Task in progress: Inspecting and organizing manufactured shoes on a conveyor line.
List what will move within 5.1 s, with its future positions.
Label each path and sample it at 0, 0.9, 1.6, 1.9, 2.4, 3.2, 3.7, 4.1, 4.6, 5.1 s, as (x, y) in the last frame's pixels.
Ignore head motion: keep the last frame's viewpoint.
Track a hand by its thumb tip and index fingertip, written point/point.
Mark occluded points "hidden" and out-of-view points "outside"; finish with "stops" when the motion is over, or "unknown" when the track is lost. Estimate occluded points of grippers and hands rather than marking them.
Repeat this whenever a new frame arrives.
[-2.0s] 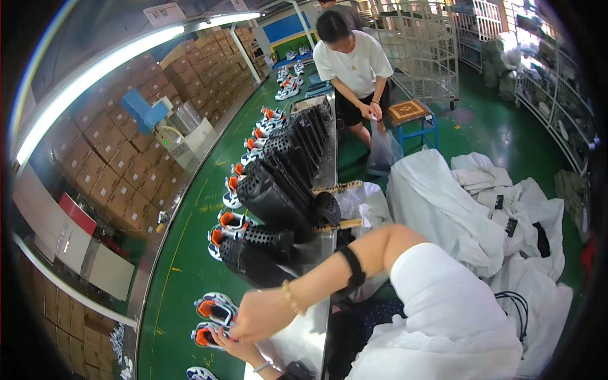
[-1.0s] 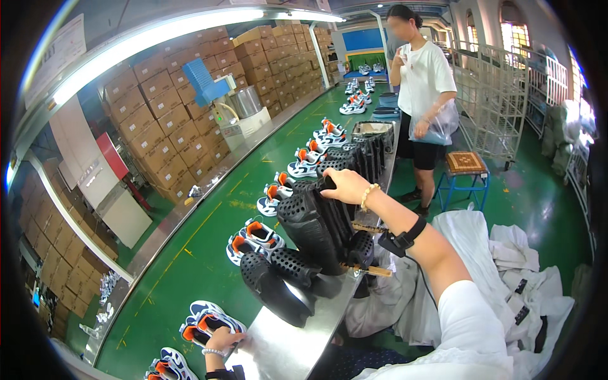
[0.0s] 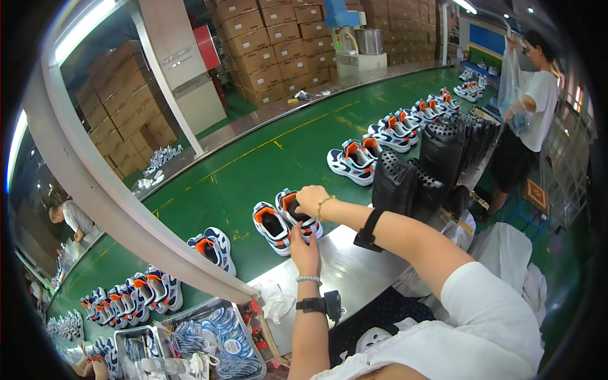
white, navy and orange sneaker: (272, 228) (272, 228) (241, 234) (220, 250) stops
white, navy and orange sneaker: (298, 216) (291, 220) (265, 220) (243, 233) stops
white, navy and orange sneaker: (350, 165) (350, 165) (350, 165) (336, 163) (311, 186) (305, 206) (298, 214) (296, 217) (293, 221) (287, 221)
white, navy and orange sneaker: (371, 154) (371, 154) (371, 154) (362, 159) (333, 175) (322, 197) stops
black perforated shoe insert: hidden hidden hidden hidden hidden hidden hidden hidden (458, 136) (461, 123)
left hand: (312, 237)/(300, 225) (305, 237)/(296, 232) (287, 229)/(274, 218) (348, 183)/(352, 167) (340, 197)/(337, 193) (313, 201)/(308, 192) (298, 211)/(295, 211) (293, 217)/(290, 217) (298, 214)/(293, 212) (293, 213)/(288, 211)
right hand: (295, 213)/(303, 204) (287, 211)/(288, 210) (369, 272)/(372, 275) (365, 282)/(367, 281) (366, 285)/(369, 285) (366, 276)/(366, 277) (367, 273)/(368, 274) (428, 231)/(424, 227) (457, 121)/(465, 123) (473, 133)/(478, 127)

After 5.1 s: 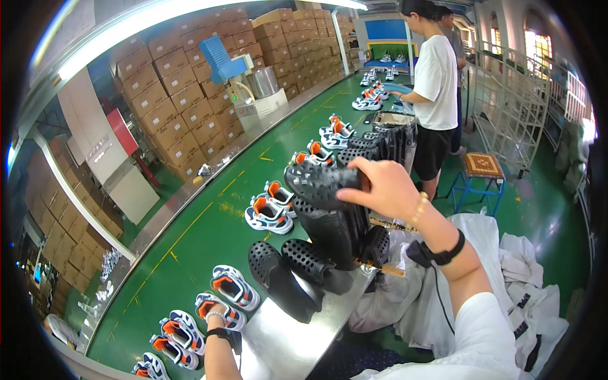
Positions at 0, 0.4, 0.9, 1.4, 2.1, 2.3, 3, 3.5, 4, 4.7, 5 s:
white, navy and orange sneaker: (219, 312) (222, 308) (222, 310) (214, 316) (211, 316) (211, 314) (202, 319) (200, 322) (200, 326) (196, 336) (196, 336)
white, navy and orange sneaker: (236, 287) (236, 287) (236, 287) (236, 287) (236, 287) (236, 287) (225, 298) (219, 305) (218, 306) (217, 312) (216, 311)
black perforated shoe insert: (323, 185) (345, 215) (344, 250) (211, 323) hidden hidden hidden hidden hidden hidden hidden
black perforated shoe insert: hidden hidden hidden hidden hidden hidden hidden (342, 187) (322, 142) (210, 314) hidden
left hand: (219, 305)/(214, 304) (220, 300)/(216, 297) (224, 308)/(224, 308) (226, 332)/(208, 324) (234, 331)/(224, 323) (233, 332)/(220, 323) (239, 315)/(223, 304) (244, 318)/(227, 321) (240, 323)/(232, 323) (233, 332)/(221, 325) (233, 332)/(222, 329)
right hand: (340, 195)/(355, 174) (373, 234)/(376, 195) (364, 298)/(360, 215) (216, 321)/(223, 306) (217, 316)/(221, 311) (214, 318)/(216, 312) (340, 176)/(342, 160) (339, 185)/(346, 170) (340, 166)/(348, 148) (214, 317)/(216, 310) (216, 313)/(217, 312)

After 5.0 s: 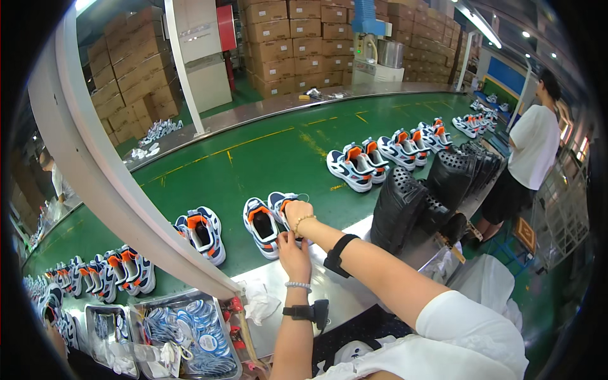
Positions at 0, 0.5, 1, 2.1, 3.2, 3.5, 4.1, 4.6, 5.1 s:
white, navy and orange sneaker: (262, 228) (262, 228) (257, 225) (257, 221) (221, 222) stops
white, navy and orange sneaker: (287, 214) (283, 214) (283, 217) (276, 210) (241, 215) stops
white, navy and orange sneaker: (349, 170) (349, 170) (349, 170) (349, 170) (315, 170) (315, 179) (299, 197) (305, 203) (308, 204)
white, navy and orange sneaker: (373, 162) (373, 162) (373, 162) (373, 162) (341, 169) (334, 174) (326, 190) stops
left hand: (303, 241)/(294, 232) (301, 241)/(292, 234) (278, 243)/(268, 233) (276, 245)/(260, 229) (333, 177)/(338, 172) (335, 201)/(331, 196) (304, 195)/(301, 198) (309, 203)/(305, 205) (308, 206)/(303, 209)
right hand: (290, 215)/(290, 215) (285, 215)/(288, 216) (285, 221)/(288, 217) (329, 258)/(320, 250) (358, 284)/(351, 283) (357, 288)/(351, 286) (356, 294)/(353, 293) stops

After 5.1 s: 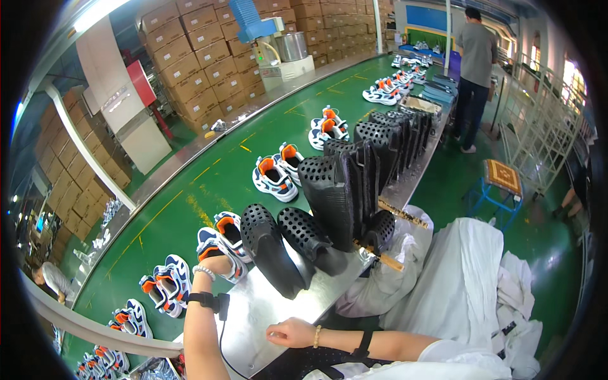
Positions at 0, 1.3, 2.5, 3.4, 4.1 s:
white, navy and orange sneaker: (219, 255) (220, 257) (209, 260) (190, 265) (192, 272)
white, navy and orange sneaker: (232, 234) (232, 234) (232, 234) (219, 250) (217, 257)
black perforated shoe insert: hidden hidden hidden (363, 168) (348, 114)
left hand: (218, 258)/(218, 260) (232, 279)/(216, 266) (226, 283)/(213, 276) (240, 252)/(225, 264) (236, 279)/(225, 277)
right hand: (270, 339)/(271, 336) (277, 155)/(320, 143) (208, 268)/(211, 262) (364, 151)/(375, 134) (356, 131)/(375, 117)

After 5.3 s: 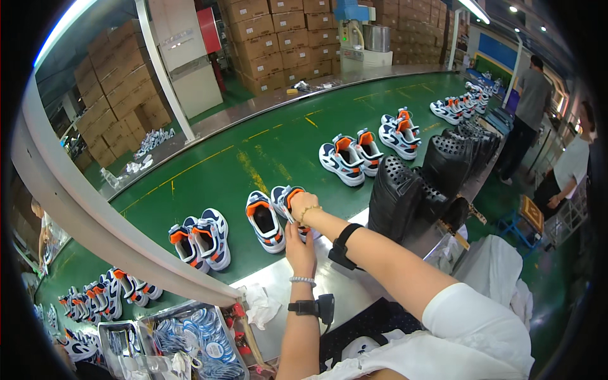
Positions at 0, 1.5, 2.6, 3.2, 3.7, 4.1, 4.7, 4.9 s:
white, navy and orange sneaker: (265, 221) (250, 228) (236, 210) (240, 214) (240, 214) (240, 214) (231, 213) (229, 225)
white, navy and orange sneaker: (291, 208) (282, 217) (270, 206) (262, 218) (285, 212) (295, 215) (256, 210) (250, 215)
left hand: (310, 234)/(297, 223) (297, 256)/(293, 246) (289, 222)/(271, 222) (292, 247)/(281, 241) (293, 254)/(286, 245) (295, 265)/(288, 258) (249, 226)/(244, 223) (295, 202)/(284, 182)
right hand: (295, 211)/(297, 208) (364, 264)/(362, 264) (368, 276)/(367, 274) (370, 273)/(370, 274) unknown

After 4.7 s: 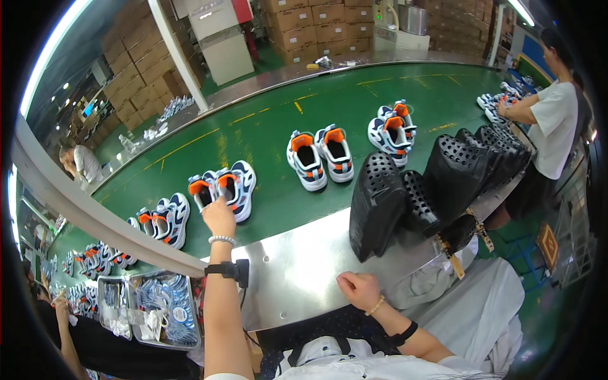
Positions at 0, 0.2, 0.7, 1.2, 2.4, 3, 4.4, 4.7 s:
white, navy and orange sneaker: (203, 194) (193, 203) stops
white, navy and orange sneaker: (236, 191) (219, 196) stops
white, navy and orange sneaker: (306, 161) (306, 161) (304, 167) (293, 189) (280, 192) (277, 197) (252, 204) (248, 200)
white, navy and orange sneaker: (335, 153) (335, 153) (329, 163) (310, 180) stops
left hand: (229, 206)/(224, 202) (273, 188)/(263, 167) (330, 182)/(324, 177) (293, 185)/(292, 183) (289, 183)/(287, 173) (275, 199)/(275, 198) (278, 222)/(256, 207) (282, 225)/(266, 211)
right hand: (338, 281)/(340, 282) (336, 280)/(339, 280) (332, 281)/(335, 281) (328, 282)/(331, 281) (327, 278)/(331, 278) (357, 287)/(360, 280) (268, 195)/(278, 191) (263, 200)/(276, 199)

